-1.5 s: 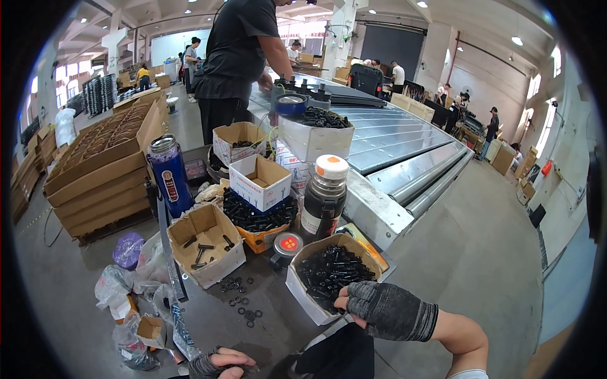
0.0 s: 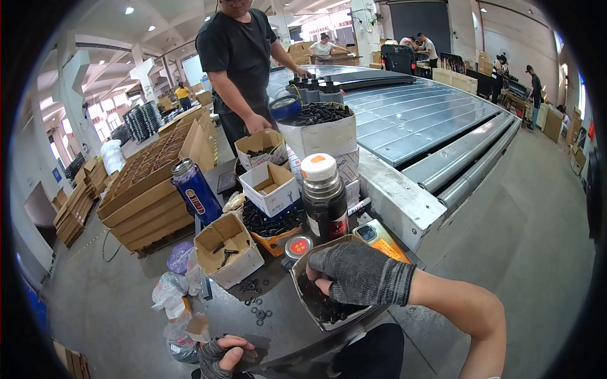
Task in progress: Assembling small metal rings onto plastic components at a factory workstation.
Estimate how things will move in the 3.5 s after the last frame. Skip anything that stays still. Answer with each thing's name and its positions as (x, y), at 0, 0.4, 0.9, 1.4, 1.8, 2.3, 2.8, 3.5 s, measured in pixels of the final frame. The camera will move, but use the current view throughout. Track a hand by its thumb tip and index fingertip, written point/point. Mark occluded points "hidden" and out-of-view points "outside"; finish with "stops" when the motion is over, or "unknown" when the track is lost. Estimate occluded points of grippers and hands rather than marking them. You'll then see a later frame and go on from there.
left hand: (239, 347)/(244, 342) (237, 350)/(244, 345) (237, 351)/(243, 348) (238, 351)/(244, 347) (237, 350)/(244, 347) (242, 349)/(248, 345) (247, 350)/(254, 349) (256, 354)/(258, 352)
right hand: (321, 287)/(318, 280) (317, 304)/(318, 299) (322, 291)/(317, 290) (328, 302)/(326, 297) (325, 302)/(327, 295) (323, 300)/(322, 293) (257, 364)/(261, 361) outside

